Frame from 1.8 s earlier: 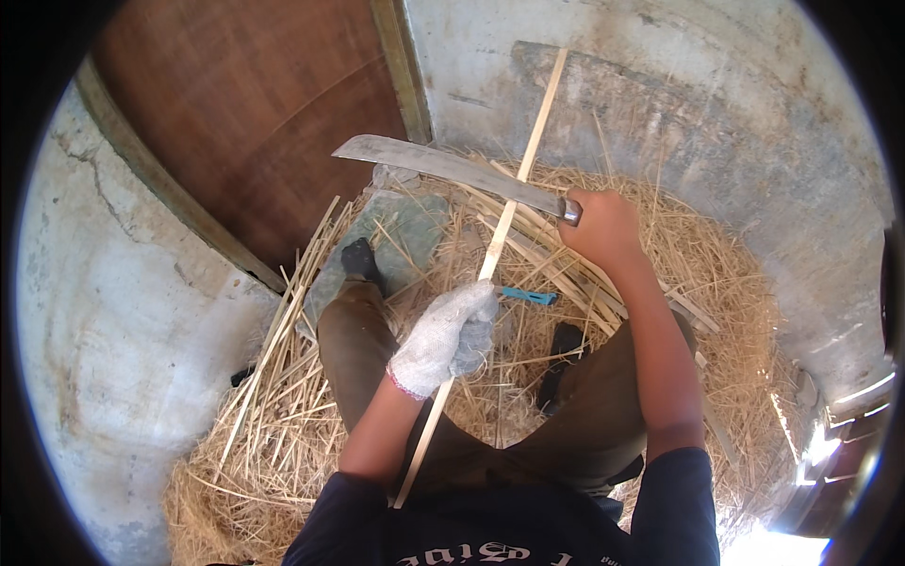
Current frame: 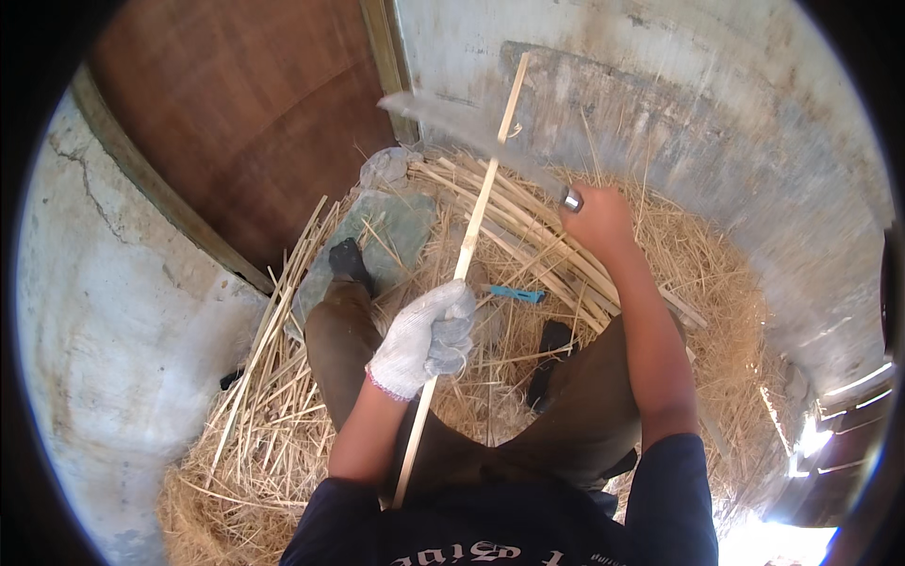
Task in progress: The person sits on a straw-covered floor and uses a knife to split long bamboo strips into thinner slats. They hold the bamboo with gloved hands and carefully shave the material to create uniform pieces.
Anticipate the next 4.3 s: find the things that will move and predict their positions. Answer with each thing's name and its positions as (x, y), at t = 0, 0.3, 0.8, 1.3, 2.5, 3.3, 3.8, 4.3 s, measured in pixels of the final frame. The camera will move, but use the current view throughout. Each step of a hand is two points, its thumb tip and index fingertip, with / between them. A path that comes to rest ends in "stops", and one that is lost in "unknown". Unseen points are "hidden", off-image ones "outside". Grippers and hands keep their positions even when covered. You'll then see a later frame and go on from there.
long steel machete: (488, 143) (518, 132) (558, 160) (533, 222) (603, 174) (456, 292) (454, 305) (459, 295)
long bamboo strip: (462, 269) (454, 268) (459, 274) (464, 313) (438, 333) stops
left hand: (456, 283)/(453, 313) (444, 276)/(445, 305) (454, 282)/(450, 309) (453, 337)/(445, 375) (427, 355)/(422, 384) (436, 354)/(443, 373) stops
right hand: (569, 202)/(573, 201) (573, 200)/(577, 201) (613, 205)/(619, 205) (609, 250)/(616, 248) (607, 219)/(611, 220) (549, 303)/(551, 292) (546, 314)/(549, 312) (546, 306)/(550, 303)

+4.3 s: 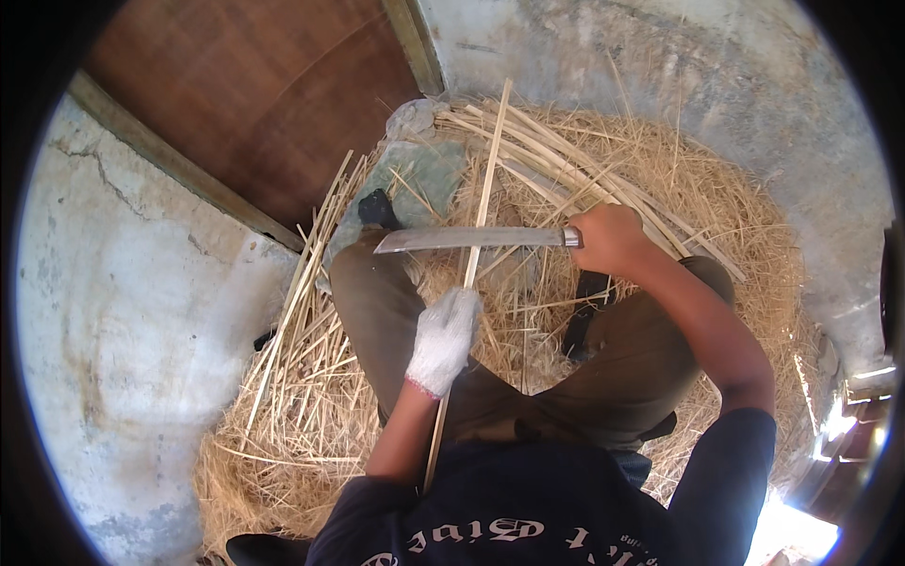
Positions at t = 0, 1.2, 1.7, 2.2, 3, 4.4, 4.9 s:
long steel machete: (489, 236) (495, 211) (533, 151) (544, 131) (553, 127) (572, 125) (587, 130)
long bamboo strip: (470, 280) (473, 278) (481, 278) (490, 280) (489, 269) (493, 276) (494, 280)
left hand: (472, 296)/(477, 313) (470, 303)/(478, 319) (475, 303)/(487, 322) (476, 301)/(488, 326) (479, 302)/(485, 324) (476, 302)/(491, 331) (477, 304)/(489, 333)
right hand: (580, 247)/(584, 244) (586, 226)/(590, 222) (599, 199)/(601, 196) (608, 187)/(612, 187) (610, 181)/(612, 183) (635, 184)/(639, 183) (640, 182)/(640, 182)

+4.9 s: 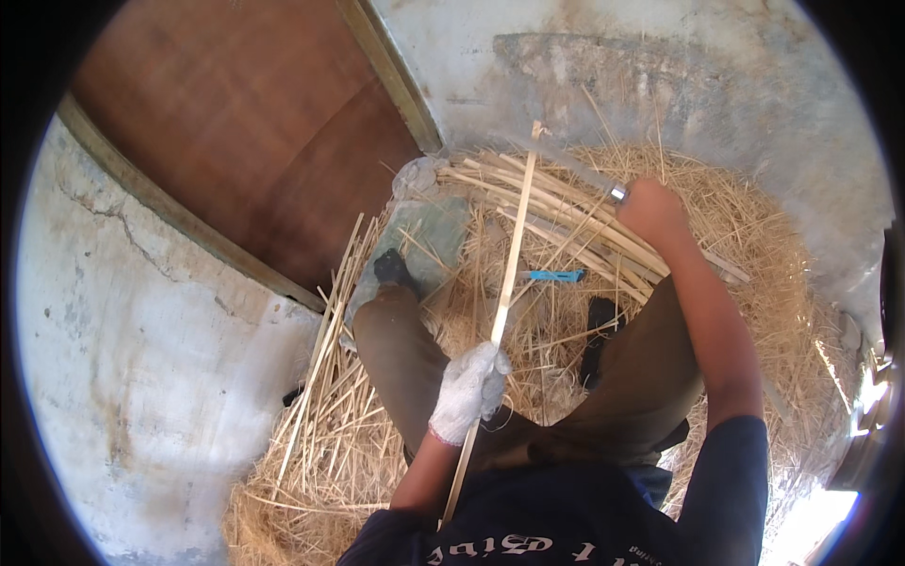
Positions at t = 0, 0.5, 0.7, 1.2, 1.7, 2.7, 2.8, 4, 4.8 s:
long steel machete: (573, 167) (623, 132) (595, 141) (476, 260) (476, 291) (479, 299) (484, 279) (485, 289) (487, 281)
long bamboo strip: (501, 320) (484, 309) (473, 310) (475, 320) (475, 314) (469, 316) (472, 318) (464, 323) (476, 328)
left hand: (487, 343)/(501, 368) (471, 338)/(490, 363) (461, 332)/(484, 354) (479, 335)/(481, 348) (478, 335)/(481, 350) (468, 336)/(477, 353) (469, 335)/(478, 351) (455, 335)/(472, 348) (469, 336)/(481, 354)
right hand: (628, 207)/(630, 207) (642, 188)/(651, 195) (628, 207)/(636, 211) (560, 277)/(564, 268) (565, 283)/(568, 276) (568, 281)/(574, 274) (572, 274)/(576, 268) stops

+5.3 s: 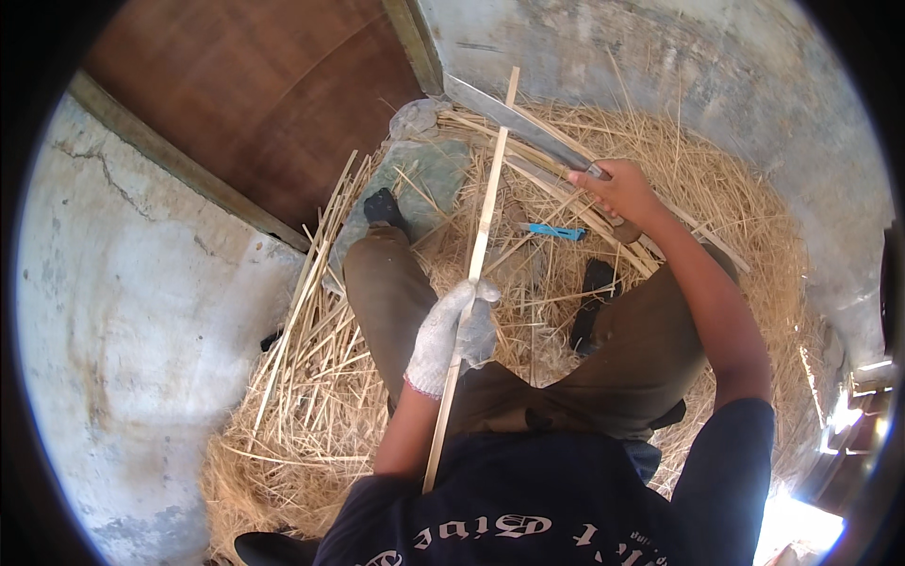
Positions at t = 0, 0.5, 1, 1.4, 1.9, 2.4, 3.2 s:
long steel machete: (534, 134) (518, 164) (525, 167) (515, 200) (518, 199) (515, 189) (521, 205)
long bamboo strip: (474, 276) (480, 274) (493, 277) (495, 285) (499, 280) (499, 273) (480, 279)
left hand: (465, 284)/(494, 296) (481, 291)/(495, 300) (498, 293)/(505, 308) (500, 296)/(507, 315) (502, 291)/(506, 313) (503, 284)/(506, 307) (487, 281)/(493, 303)
right hand: (577, 186)/(595, 196) (585, 209)/(595, 208) (587, 212)/(594, 211) (585, 230)/(591, 228) (580, 240)/(589, 241) (579, 242)/(589, 241) (589, 249)/(596, 247)

